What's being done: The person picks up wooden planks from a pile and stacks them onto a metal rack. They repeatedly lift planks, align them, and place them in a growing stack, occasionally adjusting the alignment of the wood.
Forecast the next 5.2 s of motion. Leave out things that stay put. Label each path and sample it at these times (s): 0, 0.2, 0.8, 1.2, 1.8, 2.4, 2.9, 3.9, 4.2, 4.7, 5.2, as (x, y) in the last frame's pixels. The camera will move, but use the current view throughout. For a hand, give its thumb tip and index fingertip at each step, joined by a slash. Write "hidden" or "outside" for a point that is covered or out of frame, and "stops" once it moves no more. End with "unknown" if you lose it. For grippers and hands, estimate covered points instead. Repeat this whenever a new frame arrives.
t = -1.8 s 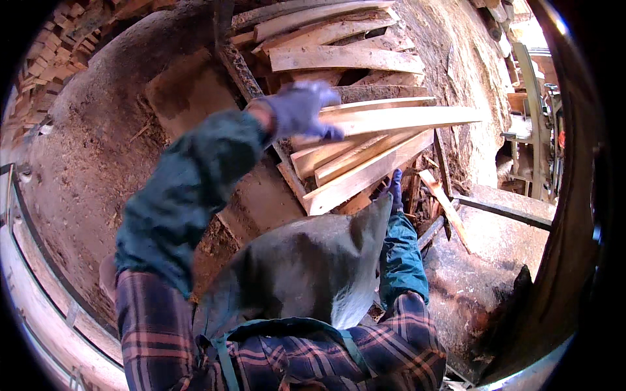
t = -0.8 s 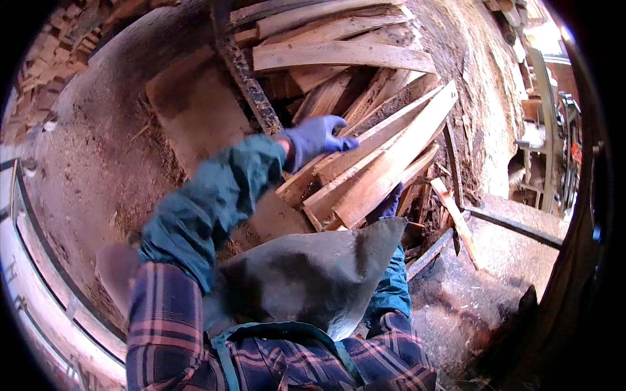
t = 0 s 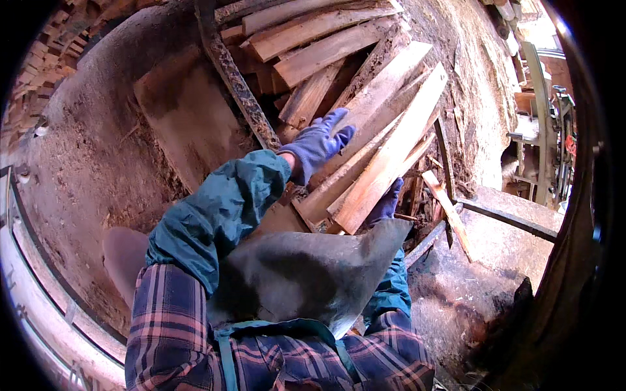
first bundle of long wooden planks: (370, 156) (370, 159) (364, 163) (370, 168) (354, 154) (309, 170) (314, 164) (332, 142) (321, 158) (304, 174) (312, 178)
long pale orange plank: (394, 150) (392, 154) (392, 156) (405, 154) (392, 145) (353, 151) (373, 136) (363, 137) (335, 163) (325, 178) (333, 183)
flat pale wooden board: (377, 96) (379, 101) (381, 112) (381, 106) (358, 92) (291, 130) (307, 90) (317, 85) (321, 91) (301, 114) (290, 129)
left hand: (351, 136)/(337, 111) (348, 148)/(328, 116) (343, 149)/(313, 124) (359, 136)/(335, 112) (325, 131)/(310, 103) (238, 184)/(241, 145) (275, 140)/(270, 103) (338, 177)/(333, 136) (302, 206)/(298, 169) (270, 169)/(263, 116) (268, 160)/(278, 161)

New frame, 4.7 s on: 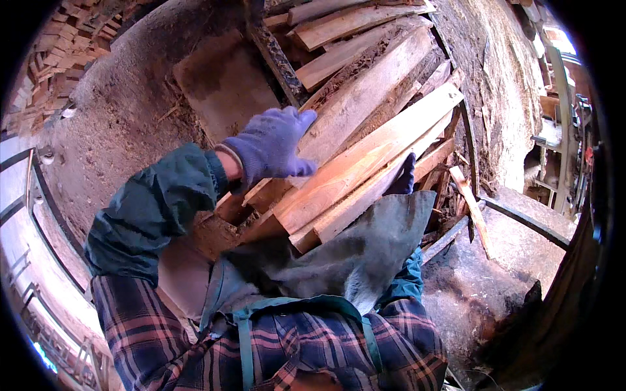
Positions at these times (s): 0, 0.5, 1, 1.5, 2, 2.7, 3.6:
first bundle of long wooden planks: (347, 156) (353, 162) (354, 167) (315, 204) (298, 241) (199, 361) hidden
long pale orange plank: (367, 161) (372, 167) (377, 172) (327, 222) (314, 275) outside hidden
flat pale wooden board: (357, 103) (343, 115) (337, 122) (225, 87) stops
left hand: (316, 150)/(309, 101) (312, 142)/(319, 144) (313, 150)/(327, 162) (275, 203)/(285, 176) (269, 251)/(271, 215) outside/(148, 329) unknown

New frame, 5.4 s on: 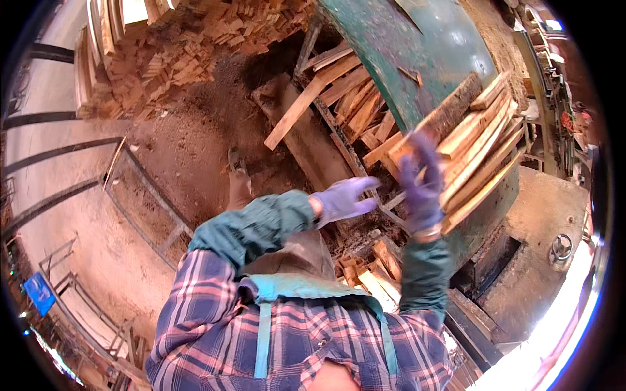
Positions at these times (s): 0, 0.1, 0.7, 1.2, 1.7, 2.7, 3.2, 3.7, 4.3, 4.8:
flat pale wooden board: (296, 109) (296, 109) (306, 111) (336, 101) (366, 95) (381, 106) (385, 104) (382, 105) (355, 116) (350, 119)
bundle of thick wooden planks: hidden hidden (344, 91) (344, 91) (357, 100) (366, 104) (369, 107) (367, 106) (337, 110) (332, 111)
left hand: (374, 201)/(376, 183) (335, 202)/(335, 192) (281, 139)/(277, 131) (312, 140)/(304, 124) (344, 90)/(334, 75) (363, 113)/(352, 108) (365, 108)/(368, 110) (366, 103)/(366, 104) (341, 109)/(345, 111) (339, 126)/(342, 121)
right hand: (400, 161)/(412, 135) (340, 158)/(344, 144) (305, 123)/(308, 129) (333, 104)/(332, 105) (389, 123)/(386, 125) (351, 151)/(358, 148) (391, 146)/(371, 141) (368, 145)/(371, 137) (376, 132)/(356, 136) (357, 131)/(347, 134)

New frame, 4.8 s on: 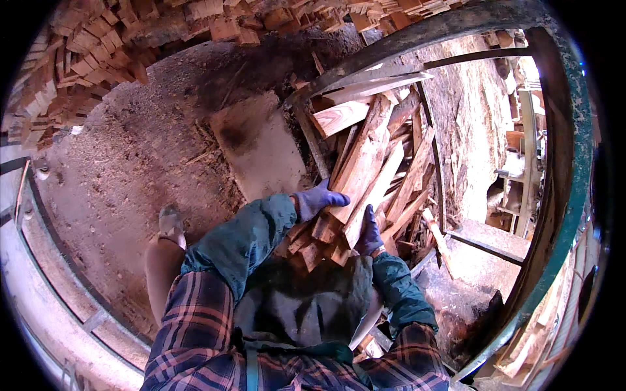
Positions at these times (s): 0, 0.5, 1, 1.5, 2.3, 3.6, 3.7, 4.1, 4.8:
flat pale wooden board: (375, 194) (367, 252) outside hidden hidden hidden hidden hidden hidden
bundle of thick wooden planks: (354, 181) (321, 241) (226, 344) hidden (533, 296) (526, 303) (530, 310) (527, 316) (527, 316)
short reddish wooden plank: (342, 116) (342, 116) (342, 116) (342, 116) (342, 116) (342, 116) (342, 116) (342, 116) (215, 105)
left hand: (350, 201)/(347, 183) (333, 292)/(316, 247) outside unknown
right hand: (370, 204)/(348, 202) (353, 269)/(323, 262) (292, 379)/(248, 363) unknown

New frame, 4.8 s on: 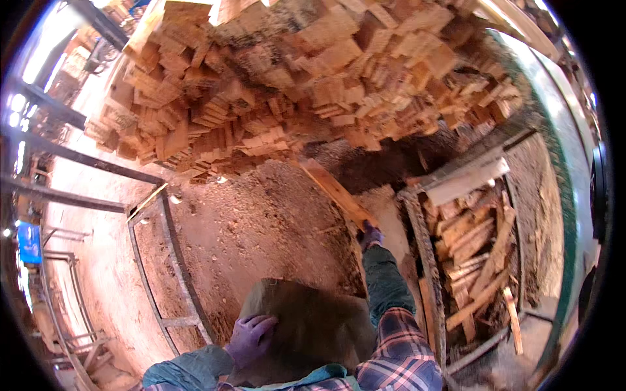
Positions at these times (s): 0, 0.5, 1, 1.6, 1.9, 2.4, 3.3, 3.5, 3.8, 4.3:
short reddish wooden plank: (338, 195) outside hidden hidden hidden hidden hidden hidden hidden hidden
left hand: (269, 332)/(273, 322) (263, 352)/(274, 323) unknown
right hand: (361, 220)/(362, 221) (389, 390)/(388, 374) unknown

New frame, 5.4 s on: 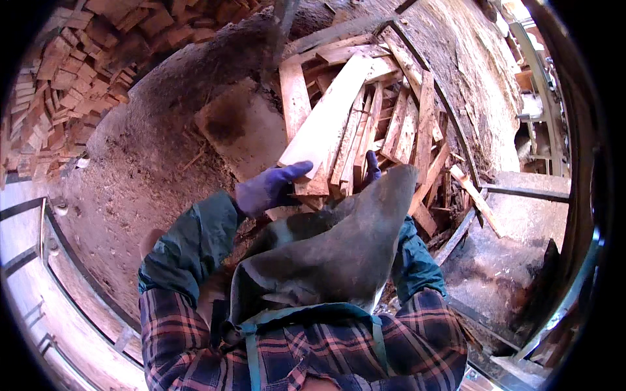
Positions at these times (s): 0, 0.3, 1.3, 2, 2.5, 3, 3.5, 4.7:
bundle of planks with wide white board: (333, 127) (334, 124) outside hidden hidden hidden hidden hidden
left hand: (300, 162)/(312, 168) (307, 129)/(318, 135) unknown
right hand: (368, 159)/(354, 156) (368, 156)/(359, 155) outside/(260, 372) unknown

